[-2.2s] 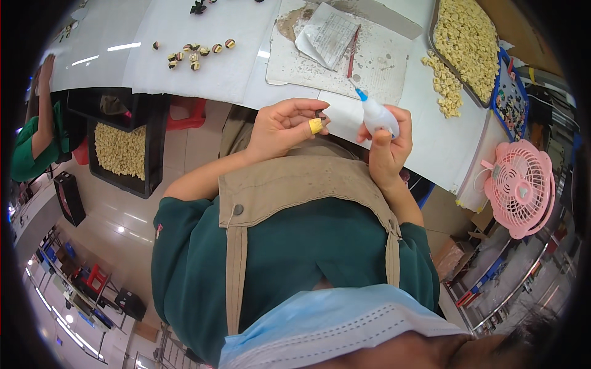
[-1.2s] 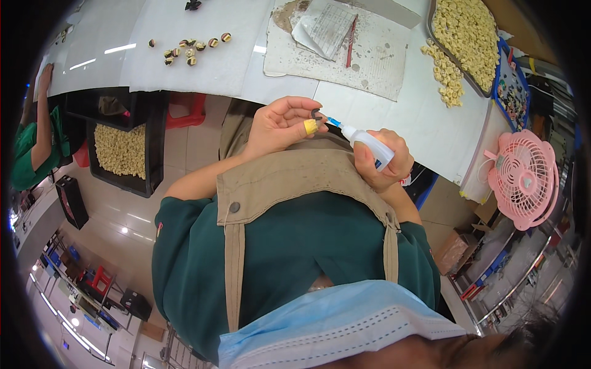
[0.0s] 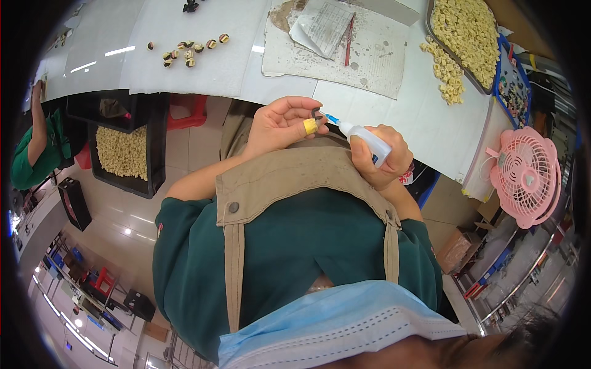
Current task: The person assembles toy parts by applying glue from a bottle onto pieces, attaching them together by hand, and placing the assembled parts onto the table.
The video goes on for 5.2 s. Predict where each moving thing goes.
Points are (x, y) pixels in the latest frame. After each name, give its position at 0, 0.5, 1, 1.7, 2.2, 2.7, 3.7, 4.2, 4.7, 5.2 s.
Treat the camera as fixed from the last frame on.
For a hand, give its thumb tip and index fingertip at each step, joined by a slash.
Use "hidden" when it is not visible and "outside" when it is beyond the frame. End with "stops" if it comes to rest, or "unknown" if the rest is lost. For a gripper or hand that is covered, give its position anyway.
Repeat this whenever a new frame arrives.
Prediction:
white glue bottle with blue nozzle: (368, 142) (369, 146) (367, 146) (389, 79) (370, 58) stops
dark curved toy piece: (316, 113) (314, 111) (312, 110) (311, 107) (306, 105) (310, 107) (319, 108) (322, 115) (317, 142) (320, 130)
cream toy piece: hidden hidden hidden hidden hidden (420, 64) (341, 112) (326, 115) (321, 143) (321, 132)
right hand: (350, 139)/(367, 133) (351, 143)/(369, 137) (349, 144)/(365, 138) (390, 82)/(402, 80) (426, 52)/(428, 43) (417, 66)/(421, 64) (348, 116)/(347, 105) (333, 118)/(329, 104) (323, 144)/(321, 130) (317, 140)/(316, 124)

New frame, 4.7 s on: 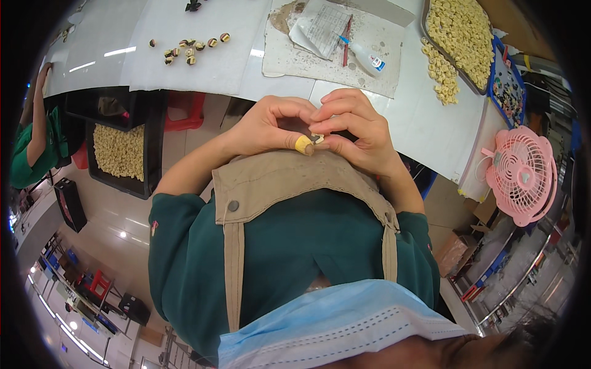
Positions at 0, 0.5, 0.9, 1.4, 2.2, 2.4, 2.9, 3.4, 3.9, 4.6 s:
dark curved toy piece: (315, 138) (318, 127) (317, 124) (316, 116) (312, 114) (313, 112) (219, 35) stops
cream toy piece: (319, 139) (319, 129) (318, 125) (316, 119) (312, 116) (313, 113) (219, 35) stops
left hand: (312, 146)/(320, 132) (312, 128)/(321, 121) (307, 117)/(324, 117) (301, 114)/(328, 115) (298, 109)/(324, 115) (302, 108)/(315, 106) (222, 38)/(218, 25) (215, 0)/outside (207, 11)/outside (218, 5)/outside
right hand: (320, 142)/(319, 127) (315, 137)/(314, 120) (316, 130)/(325, 112) (326, 124)/(328, 104) (324, 120)/(324, 104) (320, 120)/(329, 94) (349, 107)/(359, 85) (372, 104)/(376, 95) (351, 105)/(353, 97) (343, 104)/(344, 96)

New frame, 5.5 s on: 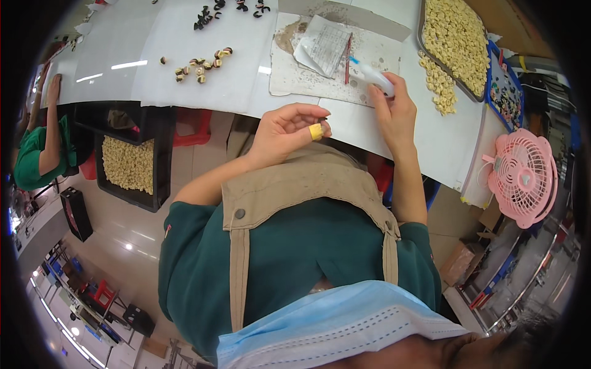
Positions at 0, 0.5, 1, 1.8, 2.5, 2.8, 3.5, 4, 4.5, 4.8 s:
white glue bottle with blue nozzle: (376, 79) (384, 149) (369, 159) (367, 158) (367, 160) (367, 162) (384, 81) (360, 78) stops
dark curved toy piece: (323, 120) (322, 130) (320, 131) (319, 132) (318, 132) (318, 132) (317, 129) (313, 125) (319, 128) (321, 126)
cream toy piece: hidden hidden hidden hidden hidden hidden hidden (438, 100) (417, 102) (346, 130)
left hand: (316, 129)/(323, 112) (319, 139)/(323, 121) (317, 140)/(321, 122) (316, 141)/(321, 124) (313, 141)/(319, 123) (314, 140)/(318, 122) (314, 138)/(318, 119) (311, 135)/(313, 116) (315, 138)/(319, 118) (317, 136)/(321, 118)
right hand: (371, 92)/(380, 81) (374, 151)/(386, 141) (354, 158)/(368, 152) (353, 157)/(366, 153) unknown

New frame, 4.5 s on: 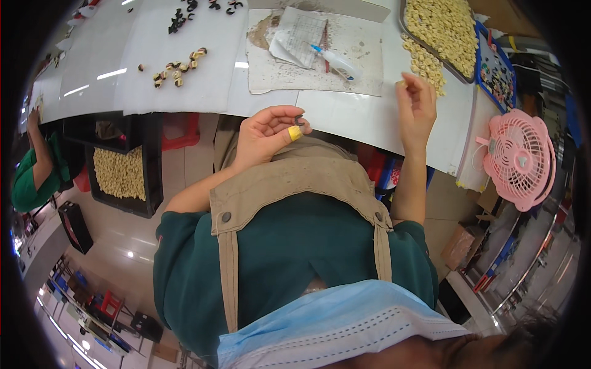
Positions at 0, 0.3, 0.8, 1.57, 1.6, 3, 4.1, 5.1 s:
white glue bottle with blue nozzle: (340, 65) (340, 65) (340, 65) (340, 65) (340, 65) (340, 65) (340, 65) (337, 97)
dark curved toy piece: (299, 120) (299, 118) (302, 125) (308, 140) (307, 140) (301, 125) hidden (145, 66)
cream toy piece: (402, 84) (324, 119) (307, 124) (310, 140) (310, 141) (302, 128) hidden (145, 66)
left hand: (296, 130)/(298, 110) (297, 128)/(301, 109) (297, 129)/(305, 112) (303, 141)/(311, 130) (303, 142)/(311, 131) (291, 124)/(317, 124) (166, 34)/(166, 26) (300, 119)/(300, 104)
right hand: (402, 87)/(403, 78) (339, 122)/(336, 108) (318, 125)/(308, 106) (311, 145)/(310, 129) (311, 146)/(310, 130) (314, 132)/(318, 111) (327, 118)/(332, 102) (329, 108)/(332, 90)

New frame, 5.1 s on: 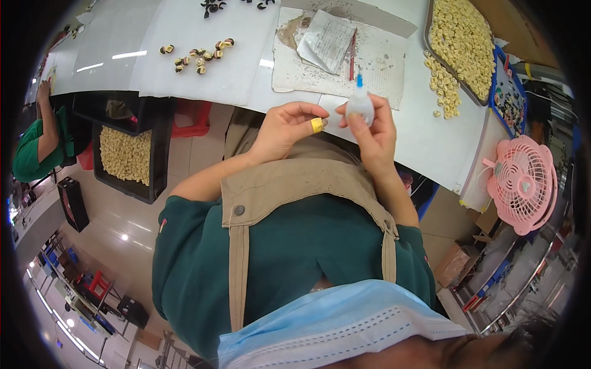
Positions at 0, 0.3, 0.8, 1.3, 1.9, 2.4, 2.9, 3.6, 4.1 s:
white glue bottle with blue nozzle: (360, 106) (355, 117) (354, 117) (379, 146) (372, 154) (368, 155) (366, 154) (366, 155) (368, 158)
left hand: (320, 123)/(322, 108) (326, 131)/(327, 116) (322, 122)/(326, 107) (317, 131)/(323, 113) stops
right hand: (351, 116)/(356, 99) (346, 128)/(351, 108) (345, 129)/(351, 109) (367, 145)/(381, 136) (356, 150)/(373, 146) (351, 152)/(368, 148) (349, 151)/(366, 147) (350, 151)/(368, 148) (351, 155)/(368, 151)

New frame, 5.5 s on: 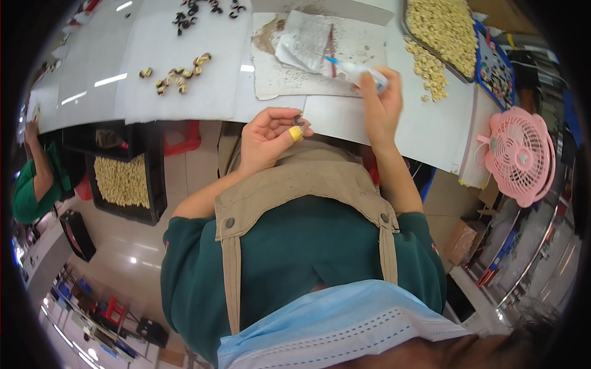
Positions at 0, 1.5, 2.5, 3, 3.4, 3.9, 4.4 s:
white glue bottle with blue nozzle: (366, 77) (321, 61) stops
dark curved toy piece: (298, 120) (294, 109) (316, 134) (310, 155) (312, 138) (303, 131) (298, 129)
cream toy piece: hidden (377, 79) (319, 137) (312, 156) (314, 139) (303, 134) (300, 130)
left hand: (299, 131)/(299, 113) (291, 121)/(291, 100) (309, 136)/(317, 122) (304, 160)/(314, 144) (303, 139)/(316, 130) (291, 129)/(314, 127) (288, 127)/(309, 127)
right hand: (364, 73)/(368, 73) (379, 87)/(379, 78) (321, 141)/(317, 118) (311, 161)/(310, 149) (310, 147)/(314, 122) (315, 137)/(315, 113) (311, 130)/(310, 113)

